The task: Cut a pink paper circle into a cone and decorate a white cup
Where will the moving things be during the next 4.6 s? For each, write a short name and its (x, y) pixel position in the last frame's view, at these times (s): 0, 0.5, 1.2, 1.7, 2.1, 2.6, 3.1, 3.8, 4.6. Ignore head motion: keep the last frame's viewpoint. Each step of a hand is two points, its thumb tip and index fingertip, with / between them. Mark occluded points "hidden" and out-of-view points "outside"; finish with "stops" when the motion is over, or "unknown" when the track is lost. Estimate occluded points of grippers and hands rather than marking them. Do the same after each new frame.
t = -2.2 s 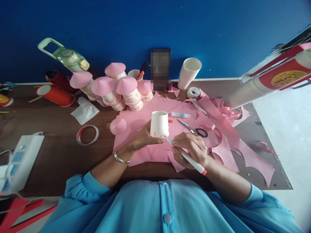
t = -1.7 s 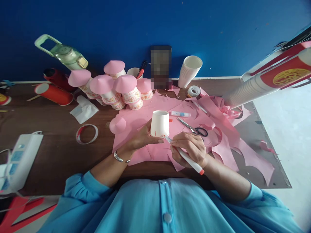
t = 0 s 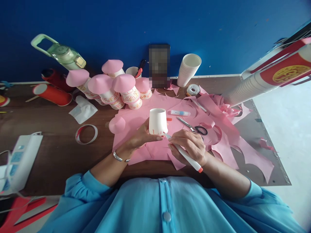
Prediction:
white paper cup: (158, 122) (155, 120) (160, 123) (163, 125) stops
white marker with red end: (185, 154) (185, 153) (189, 151) (187, 147) (187, 156) (185, 156) stops
left hand: (164, 139)/(165, 122) (159, 134)/(162, 120) (172, 140)/(164, 119) stops

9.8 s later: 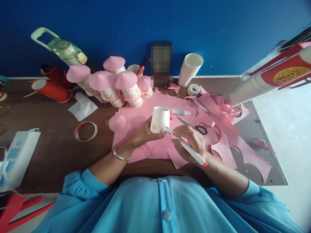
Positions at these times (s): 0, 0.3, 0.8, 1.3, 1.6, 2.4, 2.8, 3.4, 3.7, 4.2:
white marker with red end: (187, 148) (189, 151) (186, 151) (187, 154) (185, 153) (184, 153) (184, 153) (185, 153) stops
right hand: (173, 137)/(172, 135) (175, 138)/(173, 139) (171, 140)/(170, 139) (171, 141)/(169, 143) (171, 140)/(169, 142) (169, 141)/(167, 142) (169, 140)/(167, 142) (171, 139)/(168, 141) (171, 139)/(169, 141) (173, 137)/(171, 140)

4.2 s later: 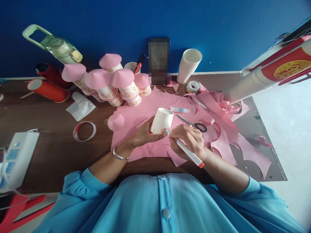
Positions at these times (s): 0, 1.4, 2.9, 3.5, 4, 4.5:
white paper cup: (162, 122) (161, 120) (160, 117) (158, 118) (158, 117) (159, 119)
white marker with red end: (185, 149) (185, 150) (197, 140) (186, 146) (187, 147) (186, 150)
left hand: (170, 136)/(168, 122) (169, 134)/(165, 124) (161, 130)/(163, 117) (164, 135)/(163, 119) (162, 130)/(163, 119) (165, 135)/(164, 126)
right hand: (172, 135)/(170, 139) (172, 136)/(170, 139) (181, 129)/(182, 127) (170, 137)/(170, 134) (172, 136)/(171, 134) (170, 138)/(169, 138)

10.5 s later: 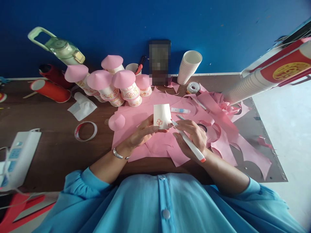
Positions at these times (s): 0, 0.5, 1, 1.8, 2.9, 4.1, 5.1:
white paper cup: (162, 116) (160, 120) (160, 120) (165, 123) (165, 123) (160, 119) (161, 120)
white marker with red end: (189, 142) (185, 144) (184, 146) (173, 155) (175, 157) (187, 146) (183, 149)
left hand: (162, 128)/(166, 120) (168, 135)/(164, 119) stops
right hand: (174, 131)/(174, 129) (172, 133)/(171, 130) (170, 135)/(169, 132) (164, 142)/(161, 143) (164, 142)/(162, 143) (172, 136)/(171, 135) (169, 137)/(166, 138)

